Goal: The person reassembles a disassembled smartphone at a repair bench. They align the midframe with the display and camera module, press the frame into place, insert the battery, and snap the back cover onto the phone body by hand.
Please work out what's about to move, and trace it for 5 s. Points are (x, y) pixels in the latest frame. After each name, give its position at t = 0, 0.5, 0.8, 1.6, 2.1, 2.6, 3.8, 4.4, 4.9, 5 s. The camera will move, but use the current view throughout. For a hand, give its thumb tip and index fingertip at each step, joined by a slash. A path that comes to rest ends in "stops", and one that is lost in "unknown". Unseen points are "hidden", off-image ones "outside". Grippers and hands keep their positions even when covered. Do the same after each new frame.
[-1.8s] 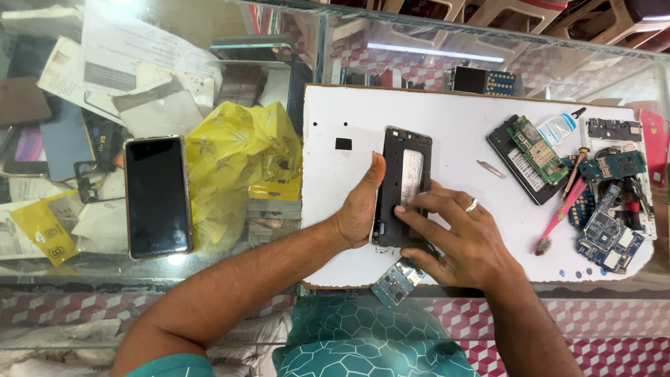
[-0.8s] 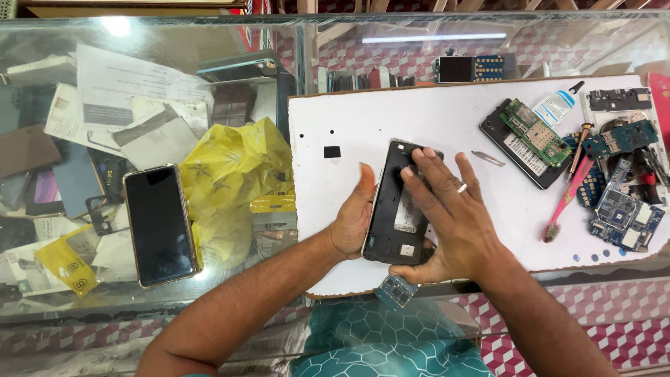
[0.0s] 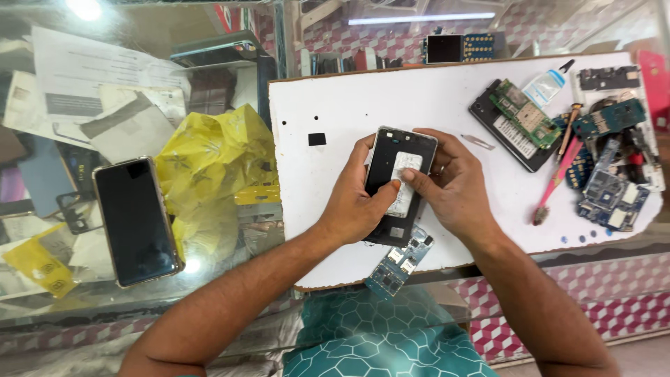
black smartphone body with midframe and battery: (400, 186) (401, 191) (403, 192) (398, 187) (403, 193) (401, 188) (393, 200) (374, 197) (379, 206) (381, 202)
left hand: (397, 184)/(388, 137) (404, 187)/(394, 139) (408, 192)/(391, 135) (394, 170)/(391, 129) (407, 192)/(397, 123) (404, 191)/(392, 132) (389, 181)/(391, 184) (349, 173)/(355, 153) (358, 180)/(366, 158) (365, 193)/(368, 156)
right hand: (404, 173)/(417, 131) (420, 163)/(431, 140) (424, 161)/(435, 145) (412, 170)/(430, 126) (428, 158)/(435, 144) (422, 161)/(421, 144) (422, 159)/(416, 164) (420, 151)/(412, 152) (412, 159)/(421, 162) (410, 160)/(422, 164)

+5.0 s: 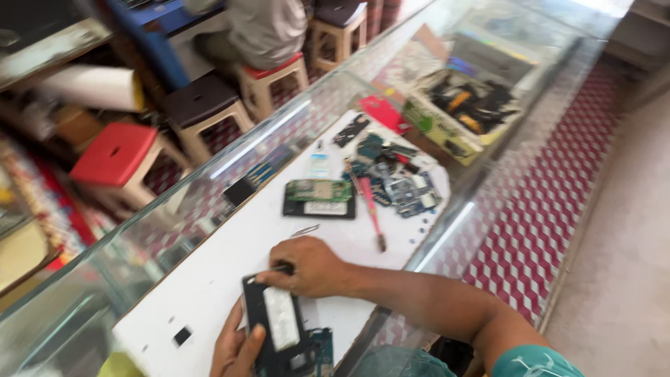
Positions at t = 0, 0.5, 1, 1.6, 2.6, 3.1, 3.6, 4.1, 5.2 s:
black smartphone body with midframe and battery: (277, 323) (270, 321) (274, 326) (274, 276) (248, 267) (238, 276) (260, 288) (229, 280) (225, 270)
left hand: (264, 325)/(252, 289) (273, 328)/(251, 287) (279, 331)/(254, 291) (247, 303)/(243, 283) (237, 302)/(174, 282) (208, 297)/(198, 276) (241, 301)/(224, 277) (210, 297)/(190, 279) (242, 293)/(197, 274)
right hand: (261, 281)/(279, 272) (262, 298)/(260, 277) (265, 297)/(260, 276) (277, 242)/(272, 225) (288, 278)/(263, 228) (279, 273)/(268, 258) (276, 270)/(263, 253) (277, 265)/(265, 259) (277, 269)/(264, 266)

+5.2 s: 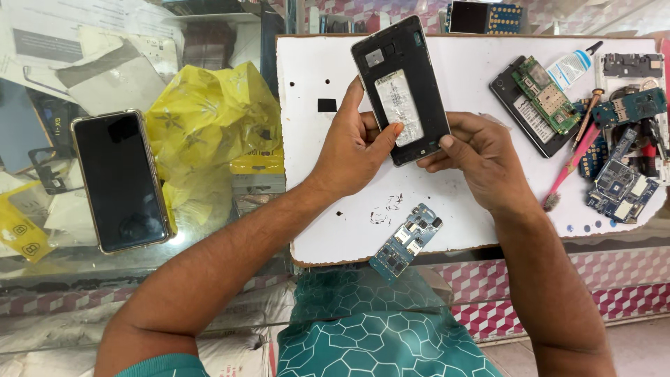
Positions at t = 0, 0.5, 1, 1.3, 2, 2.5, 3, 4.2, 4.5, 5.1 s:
black smartphone body with midframe and battery: (401, 91) (402, 93) (405, 94) (419, 120) hidden hidden (398, 142) (388, 130) (384, 126) (385, 124)
white phone back cover: hidden hidden hidden hidden (373, 142) (388, 166) (483, 118) (473, 121) (463, 120) (405, 140)
left hand: (399, 127)/(374, 69) (403, 131)/(362, 66) (403, 137)/(370, 66) (405, 152)/(390, 77) (333, 123)/(365, 119) (347, 138)/(385, 146) (409, 152)/(424, 123) (361, 106)/(413, 102) (346, 98)/(409, 96) (363, 105)/(423, 107)
right hand: (444, 137)/(428, 122) (427, 150)/(428, 113) (423, 152)/(430, 108) (445, 136)/(444, 109) (377, 234)/(401, 134) (391, 233)/(415, 119) (453, 205)/(527, 62) (431, 202)/(512, 81) (433, 204)/(484, 78) (392, 219)/(416, 101)

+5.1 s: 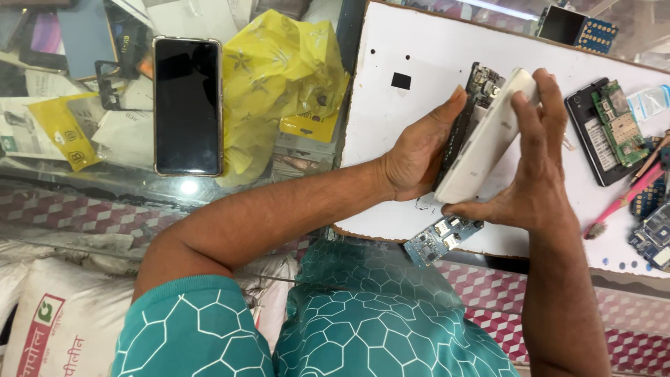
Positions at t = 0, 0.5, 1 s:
left hand: (455, 91)/(509, 109) (466, 112)/(514, 116) (487, 165)/(507, 124)
right hand: (444, 216)/(517, 98) (442, 209)/(496, 104) (448, 203)/(533, 96)

